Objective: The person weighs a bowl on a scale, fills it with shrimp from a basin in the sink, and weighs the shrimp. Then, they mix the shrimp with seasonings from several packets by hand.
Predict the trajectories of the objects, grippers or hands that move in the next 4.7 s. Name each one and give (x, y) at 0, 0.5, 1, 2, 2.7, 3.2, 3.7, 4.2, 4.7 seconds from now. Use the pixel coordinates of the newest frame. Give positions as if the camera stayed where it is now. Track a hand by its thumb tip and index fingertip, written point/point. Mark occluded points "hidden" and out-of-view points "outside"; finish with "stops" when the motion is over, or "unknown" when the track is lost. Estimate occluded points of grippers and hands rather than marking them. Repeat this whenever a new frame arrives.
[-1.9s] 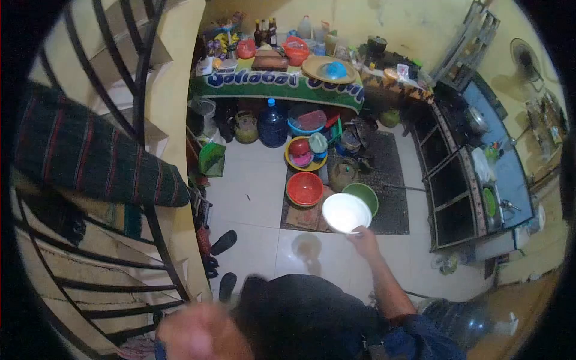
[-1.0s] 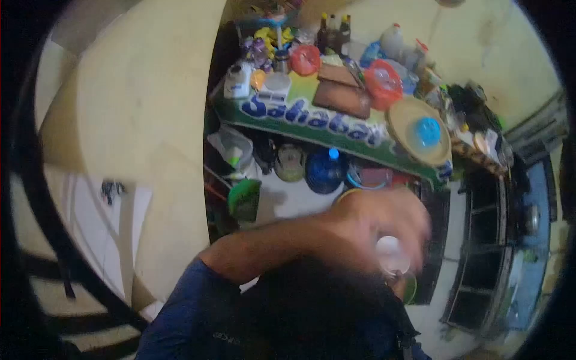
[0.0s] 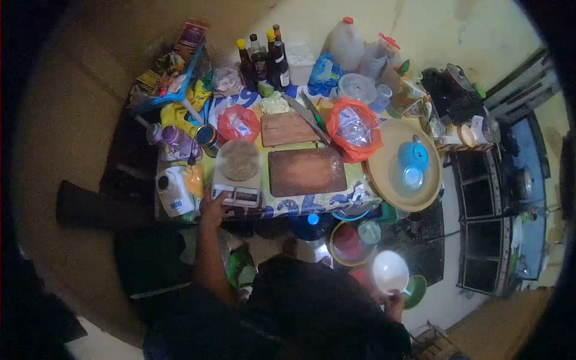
white plastic bowl: (391, 273) (393, 243) (332, 164) (322, 161) stops
white digital kitchen scale: (239, 173) (305, 169) (295, 172) (295, 174) (291, 164) stops
left hand: (229, 192)/(223, 183) (287, 171)/(284, 162) (288, 181)/(268, 159) (295, 192)/(281, 178) (309, 248)/(288, 235) outside unknown
right hand: (383, 296)/(387, 294) (385, 272)/(390, 270) (335, 195)/(343, 189) (380, 306)/(390, 300) (377, 353)/(386, 348) outside outside (449, 349)/(451, 346) (464, 324)/(463, 323)

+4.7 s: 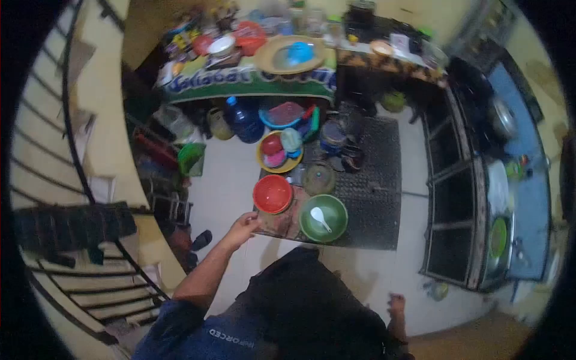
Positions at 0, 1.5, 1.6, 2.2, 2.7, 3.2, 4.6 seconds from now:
white plastic bowl: (221, 45) (218, 48) (217, 48) (228, 60) (209, 216) (344, 230) (191, 208)
left hand: (260, 222)/(258, 215) (203, 51)/(204, 51) (204, 50)/(207, 48) (206, 69)/(217, 59) (191, 200)/(214, 188) (328, 227)/(337, 225) (179, 215)/(187, 214)
right hand: (391, 294)/(391, 292) (221, 52)/(225, 52) (219, 51)/(224, 50) (211, 55)/(214, 53) (222, 220)/(226, 222) outside (394, 243)/(395, 238)

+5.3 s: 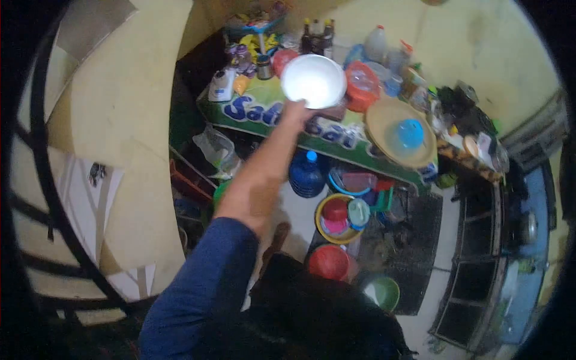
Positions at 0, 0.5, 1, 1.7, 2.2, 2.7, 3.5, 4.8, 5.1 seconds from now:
white plastic bowl: (313, 82) (322, 85) (320, 83) (377, 214) (422, 324) (489, 322) (506, 308) stops
left hand: (308, 95)/(304, 93) (322, 94)/(313, 93) (321, 86)/(312, 98) (359, 222)/(363, 219) (416, 324)/(416, 319) (487, 324)/(487, 315) (507, 310)/(507, 301) stops
right hand: (379, 317)/(380, 312) (366, 297)/(365, 299) (355, 306)/(359, 306) outside outside outside (489, 311)/(492, 310) (503, 316)/(504, 314) (492, 310)/(497, 305)

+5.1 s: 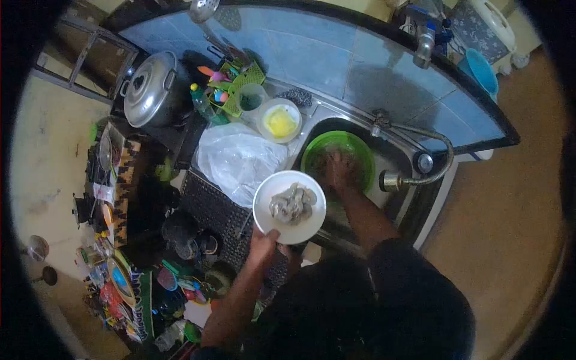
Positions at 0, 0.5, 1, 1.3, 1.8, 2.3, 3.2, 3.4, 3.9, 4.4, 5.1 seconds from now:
white plastic bowl: (289, 207) (283, 203) (300, 188) (297, 195) (279, 216) (279, 206) (286, 197) (292, 195) (282, 206) (272, 224) (281, 212)
raw grey shrimp: (292, 203) (287, 199) (298, 188) (299, 191) (283, 210) (282, 201) (289, 194) (294, 191) (285, 203) (276, 218) (285, 208)
left hand: (277, 233)/(270, 212) (276, 230)/(266, 208) (292, 211)/(281, 191) (284, 219)/(275, 197) (270, 244)/(256, 220) (271, 226)/(259, 208) (278, 221)/(267, 202) (283, 219)/(272, 199) (272, 234)/(261, 212) (266, 253)/(255, 232) (275, 240)/(263, 219)
right hand: (326, 174)/(326, 153) (341, 174)/(343, 166) (312, 191)/(310, 177) (339, 182)/(347, 164) (328, 187)/(332, 165) (345, 163)/(344, 157) (336, 170)/(338, 168) (306, 181)/(309, 173) (338, 174)/(348, 156) (335, 194)/(337, 184) (342, 184)/(344, 180)

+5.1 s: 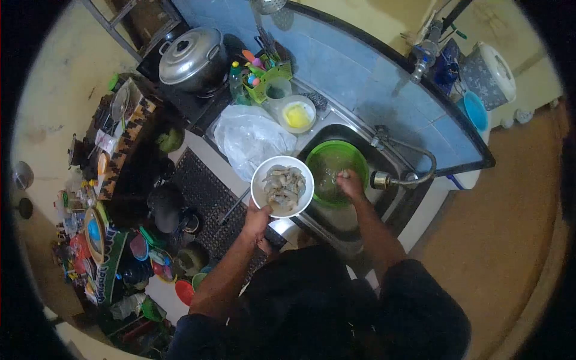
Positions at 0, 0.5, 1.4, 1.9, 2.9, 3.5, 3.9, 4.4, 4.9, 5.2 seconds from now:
white plastic bowl: (282, 186) (289, 185) (263, 201) (273, 194) (271, 195) (267, 197) (265, 198) (268, 197) (276, 188) (279, 190)
raw grey shrimp: (284, 186) (285, 189) (265, 199) (275, 192) (272, 193) (268, 196) (266, 196) (269, 195) (276, 188) (278, 189)
left hand: (271, 209)/(264, 190) (280, 206)/(273, 188) (251, 225)/(245, 204) (260, 218)/(255, 199) (259, 218)/(253, 199) (255, 221)/(249, 201) (253, 223)/(248, 202) (255, 220)/(250, 200) (263, 211)/(257, 190) (267, 211)/(261, 190)
right hand: (336, 179)/(339, 176) (295, 180)/(295, 171) (324, 184)/(327, 180) (329, 185)/(330, 184) (317, 186)/(320, 173) (331, 184)/(333, 175) (323, 173)/(324, 167) (322, 178)/(324, 176) (337, 180)/(336, 178) (294, 182)/(291, 173)

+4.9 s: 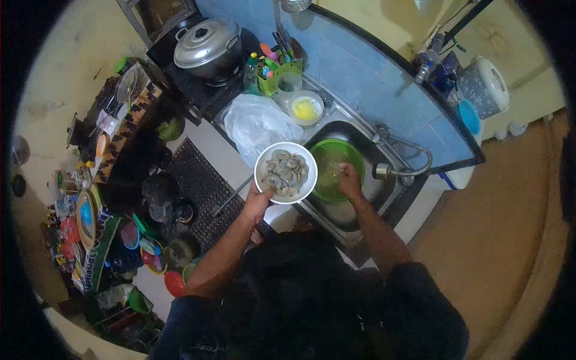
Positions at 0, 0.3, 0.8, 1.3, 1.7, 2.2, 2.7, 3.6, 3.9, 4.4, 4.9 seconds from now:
white plastic bowl: (285, 173) (288, 175) (237, 207) (184, 340) (167, 353) (133, 346) (83, 293) (71, 241) stops
raw grey shrimp: (285, 173) (287, 174) (237, 206) (184, 340) (168, 353) (133, 346) (84, 294) (71, 242) stops
left hand: (272, 193)/(267, 174) (277, 193)/(272, 173) (233, 233)/(225, 214) (197, 349)/(185, 341) outside/(172, 355) (141, 353)/(138, 348) (87, 299)/(86, 295) (72, 248)/(75, 245) (86, 264)/(86, 259) (81, 262)/(76, 255) (82, 264)/(77, 255)
right hand: (341, 170)/(340, 168) (308, 163)/(306, 154) (340, 163)/(337, 155) (298, 203)/(297, 193) (245, 239)/(246, 232) (181, 281)/(181, 277) (173, 304)/(175, 303) (130, 297)/(132, 298) stops

